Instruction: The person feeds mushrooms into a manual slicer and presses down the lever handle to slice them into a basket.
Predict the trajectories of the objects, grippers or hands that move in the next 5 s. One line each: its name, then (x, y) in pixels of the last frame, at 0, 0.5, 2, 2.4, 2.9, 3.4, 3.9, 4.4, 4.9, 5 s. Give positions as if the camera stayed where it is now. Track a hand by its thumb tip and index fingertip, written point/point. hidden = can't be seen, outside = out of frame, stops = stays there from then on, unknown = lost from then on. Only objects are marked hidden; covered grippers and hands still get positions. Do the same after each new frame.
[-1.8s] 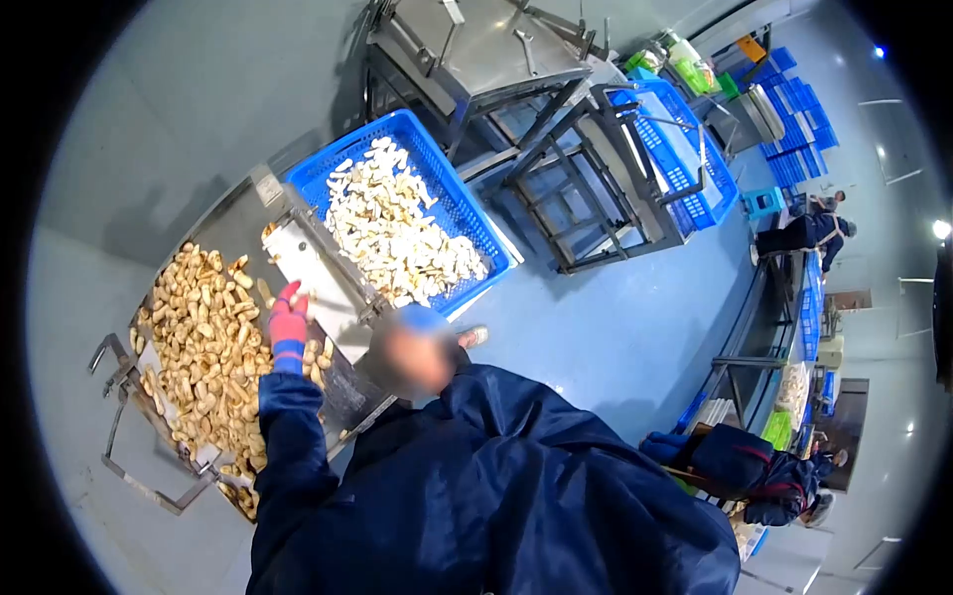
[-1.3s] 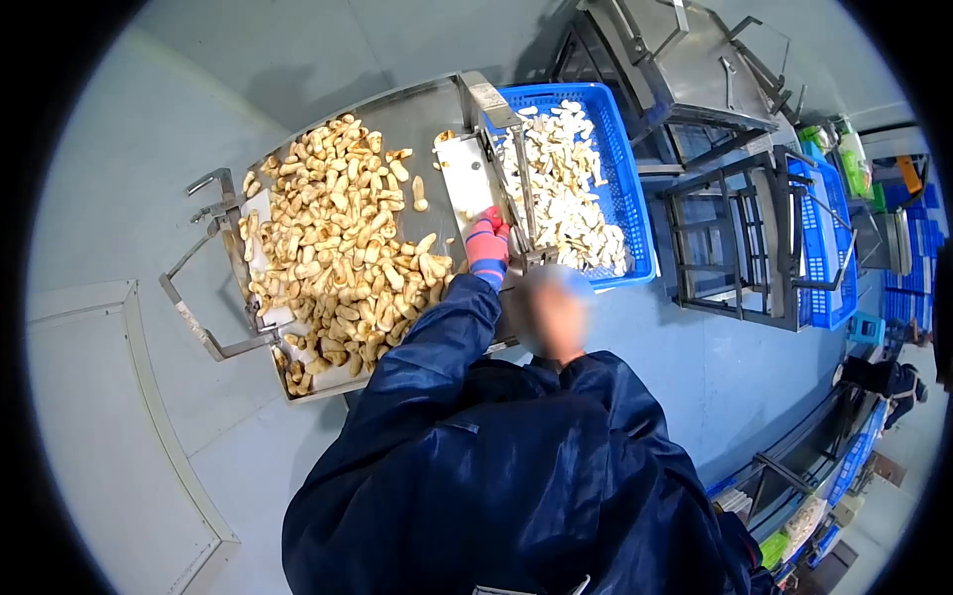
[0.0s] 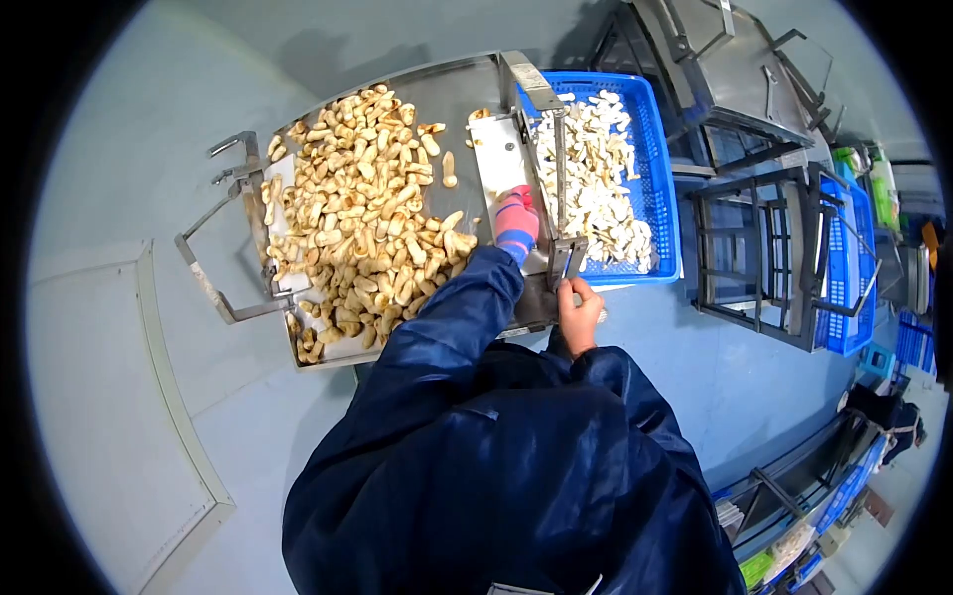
long pale mushroom: (448, 170) (448, 170) (448, 170) (448, 170) (448, 170) (448, 170) (448, 170) (517, 182) (531, 193) (534, 195)
left hand: (531, 204)/(528, 186) (531, 187)/(521, 181) (537, 221)/(531, 199) (536, 215)/(529, 195) (539, 215)/(536, 193) (535, 213)/(536, 197) (534, 178)/(529, 167) (517, 203)/(511, 182) (532, 208)/(527, 186) (533, 209)/(528, 187)

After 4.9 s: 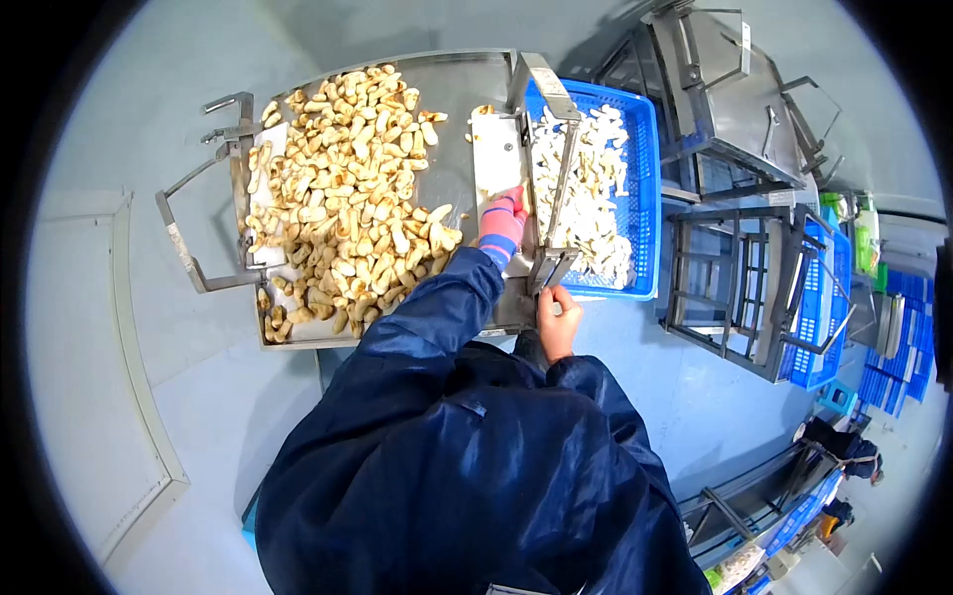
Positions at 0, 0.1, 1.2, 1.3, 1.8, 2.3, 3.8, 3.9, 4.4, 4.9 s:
pale mushroom: hidden hidden (429, 133) (429, 133) (429, 133) (429, 133) (429, 133) (429, 133) (429, 133) (498, 179)
left hand: (522, 211)/(521, 189) (523, 212)/(522, 190) (521, 211)/(521, 192) (524, 205)/(525, 189) (414, 182)/(408, 170) (522, 198)/(516, 189) (522, 216)/(522, 200) (524, 215)/(522, 199) (498, 190)/(497, 178) (507, 183)/(506, 172)

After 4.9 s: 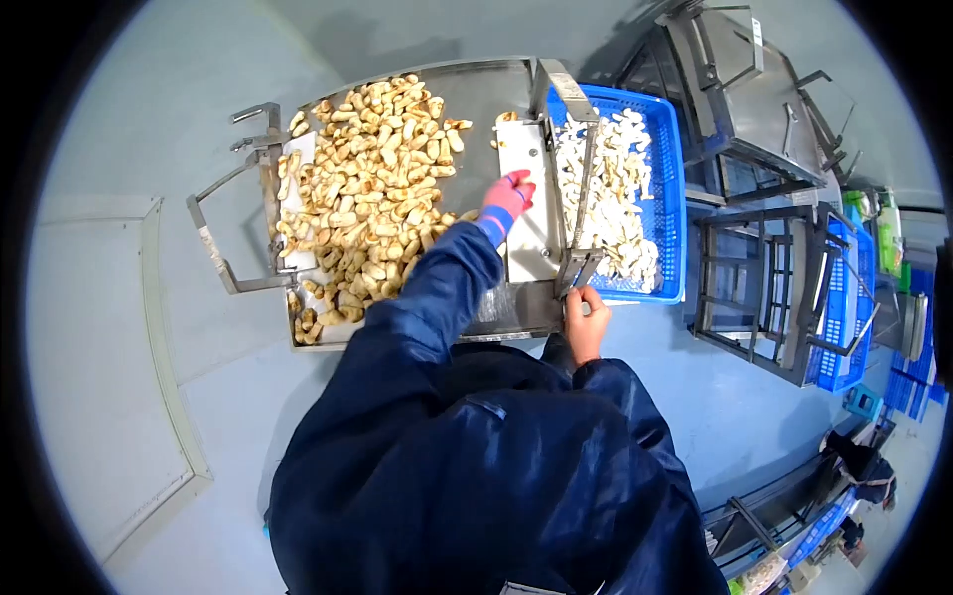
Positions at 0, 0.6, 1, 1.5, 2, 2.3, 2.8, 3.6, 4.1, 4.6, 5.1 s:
pale mushroom: (524, 184) (552, 205) (552, 205) (554, 207) (555, 205) hidden hidden hidden hidden hidden hidden
pale mushroom: hidden (454, 139) (454, 139) (454, 139) (454, 139) (454, 139) (454, 139) (550, 204) (554, 207) (555, 208) hidden
left hand: (532, 187)/(531, 177) (547, 214)/(547, 195) (550, 215)/(547, 195) (549, 217)/(551, 196) (550, 216)/(552, 199) (547, 214)/(550, 200) (483, 170)/(481, 161) (547, 210)/(545, 198) (548, 209)/(548, 196) (551, 210)/(550, 197) (559, 203)/(558, 194)
right hand: (573, 289)/(574, 300) (582, 273)/(583, 285) (575, 283)/(579, 292) (573, 286)/(575, 296) (575, 287)/(576, 300) (577, 284)/(578, 296) (574, 292)/(573, 305) (574, 290)/(576, 302) (577, 282)/(579, 295) (577, 284)/(579, 295) (574, 290)/(574, 301)

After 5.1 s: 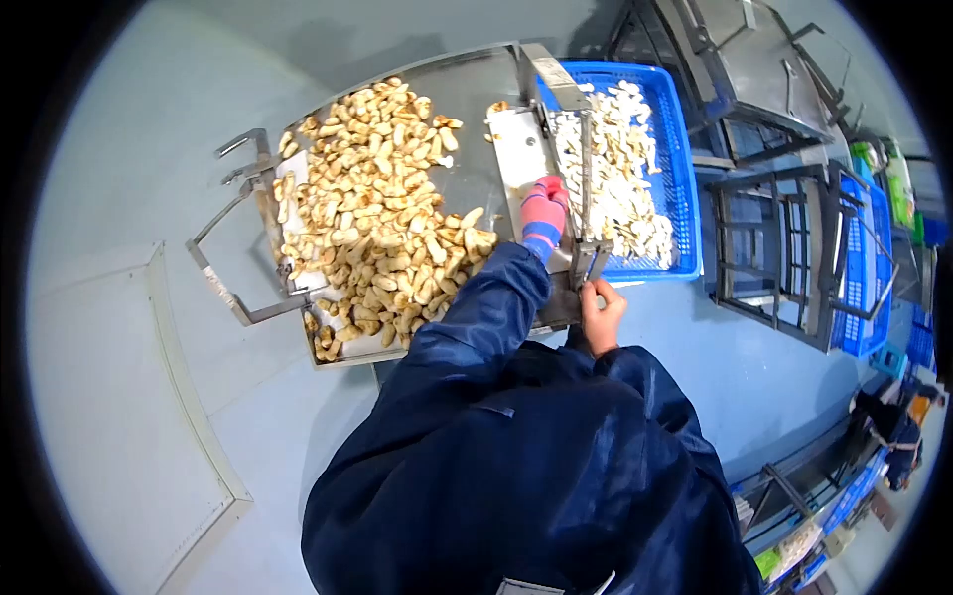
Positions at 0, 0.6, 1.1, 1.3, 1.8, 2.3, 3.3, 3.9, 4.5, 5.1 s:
metal slicer lever with blade: (573, 232) (570, 227) (574, 224) (572, 229) (575, 227) (571, 228) (592, 219) (576, 229) (564, 217) (563, 223)
pale mushroom: hidden (506, 164) (554, 182) (555, 189) (556, 188) hidden hidden hidden hidden hidden
brown-capped pale mushroom: hidden (469, 163) (469, 163) (469, 163) (469, 163) (469, 163) hidden (558, 192) stops
left hand: (563, 192)/(560, 182) (505, 169)/(500, 161) (553, 186)/(547, 174) (551, 189)/(549, 175) (551, 192)/(551, 181) (553, 190)/(552, 182) (481, 157)/(481, 135) (556, 211)/(549, 192) stops

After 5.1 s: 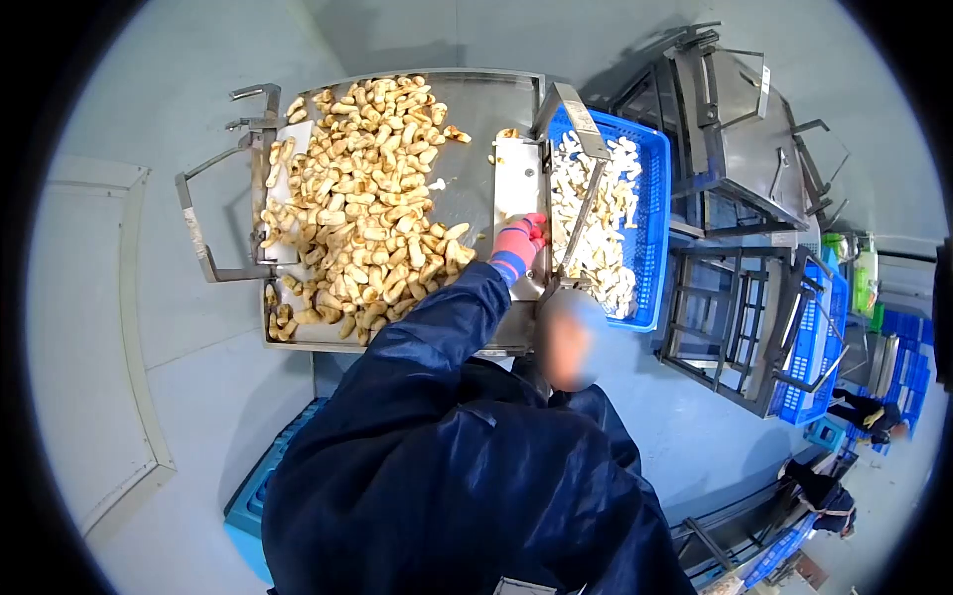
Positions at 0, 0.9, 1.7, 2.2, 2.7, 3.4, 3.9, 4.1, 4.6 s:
pile of whole mushrooms: (363, 202) (340, 203) (351, 201) (365, 203) (386, 202) (394, 184) stops
pale mushroom: hidden hidden hidden hidden hidden hidden (533, 208) (539, 234) (542, 225)
left hand: (536, 242)/(541, 221) (356, 228)/(333, 214) (341, 244)/(314, 237) (292, 222)/(284, 223) (339, 195)/(323, 187) (497, 260)/(500, 244) (529, 208)/(528, 203) (538, 225)/(532, 227) (536, 234)/(538, 215)

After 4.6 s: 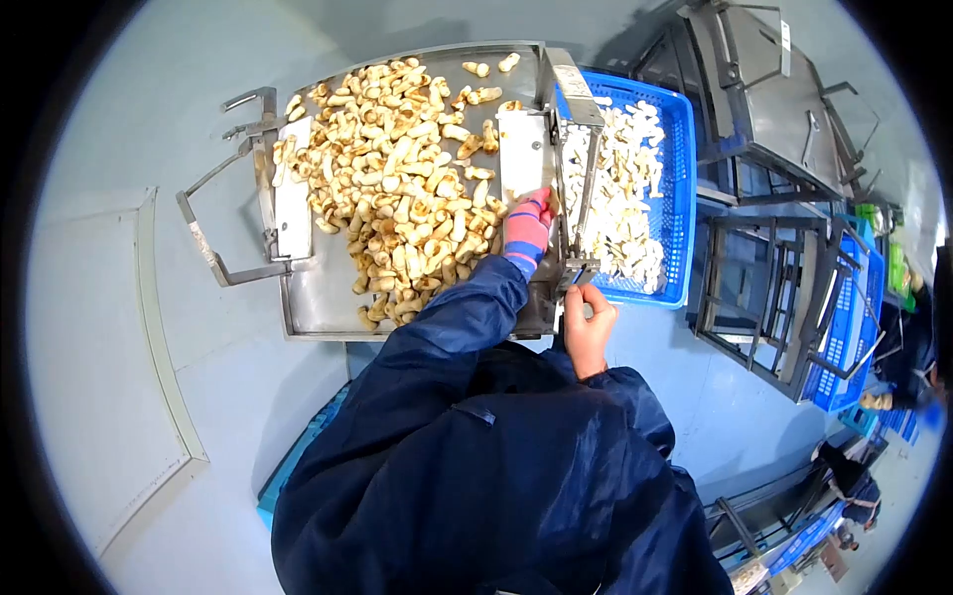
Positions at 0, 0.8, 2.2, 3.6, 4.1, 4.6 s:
pale mushroom: hidden hidden (539, 188) (557, 205) hidden hidden
left hand: (546, 211)/(548, 190) (550, 210)/(551, 191) (539, 199)/(537, 180) (548, 214)/(551, 198) (547, 192)/(540, 179) (548, 202)/(544, 190)

